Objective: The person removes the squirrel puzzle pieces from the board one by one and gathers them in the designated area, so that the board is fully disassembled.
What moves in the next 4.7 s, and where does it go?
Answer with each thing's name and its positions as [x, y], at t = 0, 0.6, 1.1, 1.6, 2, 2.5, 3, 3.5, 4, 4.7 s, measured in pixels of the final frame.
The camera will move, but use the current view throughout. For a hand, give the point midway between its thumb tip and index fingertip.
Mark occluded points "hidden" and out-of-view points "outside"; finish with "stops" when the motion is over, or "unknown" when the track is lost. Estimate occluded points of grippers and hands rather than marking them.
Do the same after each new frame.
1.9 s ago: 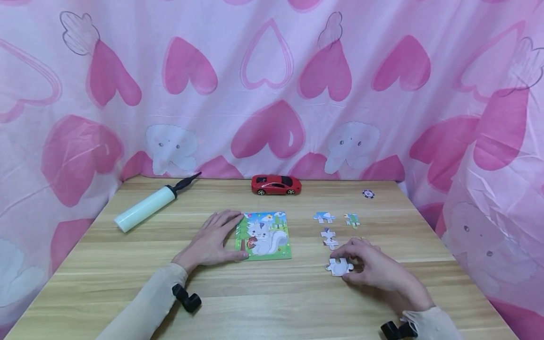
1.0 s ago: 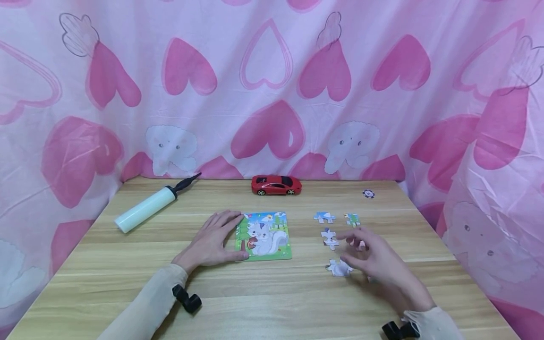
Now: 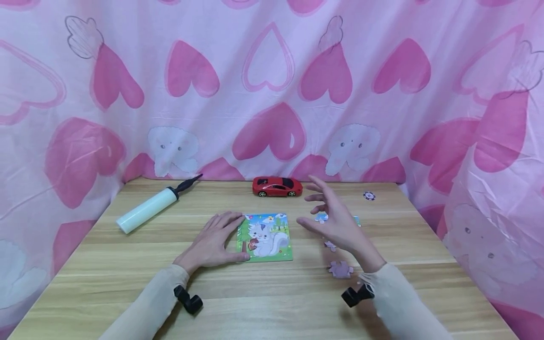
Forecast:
right hand: [303, 198] [283, 191] [262, 202] [253, 216] [248, 225] [248, 232] [247, 233] [246, 232] [248, 229] [250, 227]

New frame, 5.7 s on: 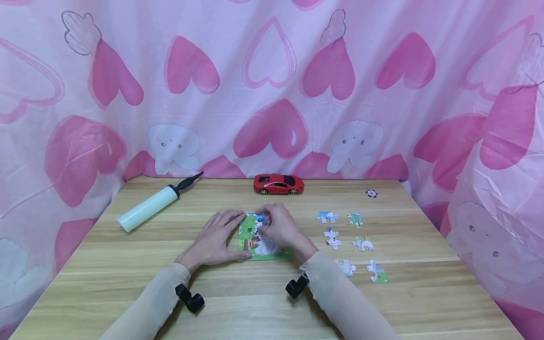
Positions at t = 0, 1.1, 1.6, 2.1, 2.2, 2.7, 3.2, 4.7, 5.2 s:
green and blue treetop puzzle piece: [252, 222] [298, 192] [304, 199] [304, 212] [304, 213] [303, 219] [303, 220] hidden [305, 220]
right hand: [257, 223] [301, 192] [308, 201] [307, 211] [307, 214] [307, 219] [307, 220] [273, 215] [265, 226]

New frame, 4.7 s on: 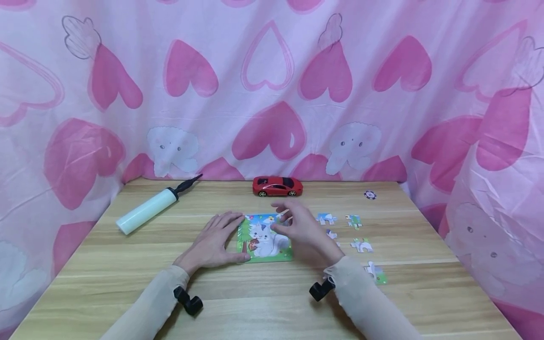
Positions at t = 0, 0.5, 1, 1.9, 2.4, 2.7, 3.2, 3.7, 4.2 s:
right hand: [271, 217] [264, 228] [262, 234] [259, 242] [259, 243] [259, 242] [255, 237] stops

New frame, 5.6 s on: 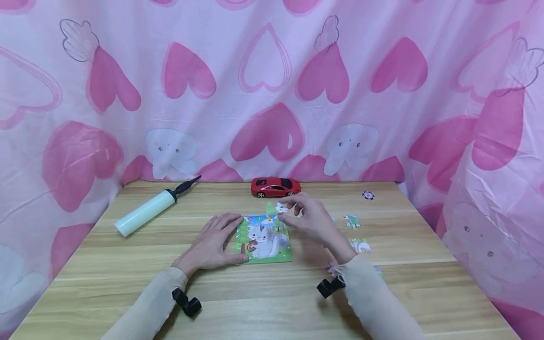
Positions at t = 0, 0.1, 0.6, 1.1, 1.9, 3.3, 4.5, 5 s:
green and white squirrel cheek puzzle piece: [277, 209] [285, 208] [305, 217] [306, 236] [307, 242] hidden [307, 243] [307, 243]
right hand: [278, 212] [286, 211] [307, 220] [308, 240] [309, 246] [271, 228] [253, 249] [251, 250]

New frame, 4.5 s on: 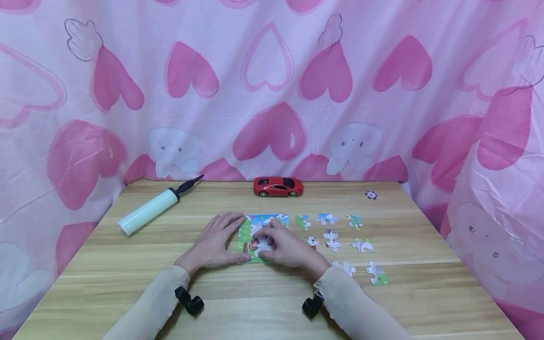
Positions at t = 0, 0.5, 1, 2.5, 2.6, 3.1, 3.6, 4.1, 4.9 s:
green puzzle piece with tree trunk: [247, 250] [247, 250] [248, 249] [248, 246] [249, 243] [255, 232] [299, 223] [307, 244] [312, 268]
right hand: [255, 248] [253, 250] [252, 249] [251, 247] [252, 245] [260, 232] [300, 223] [310, 244] [314, 270]

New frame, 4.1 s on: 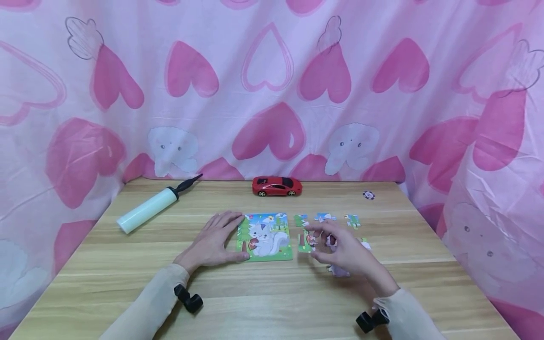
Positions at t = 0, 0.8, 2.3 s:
green puzzle piece with tree trunk: [306, 243] [311, 267] [311, 268]
right hand: [309, 243] [313, 269] [314, 261]

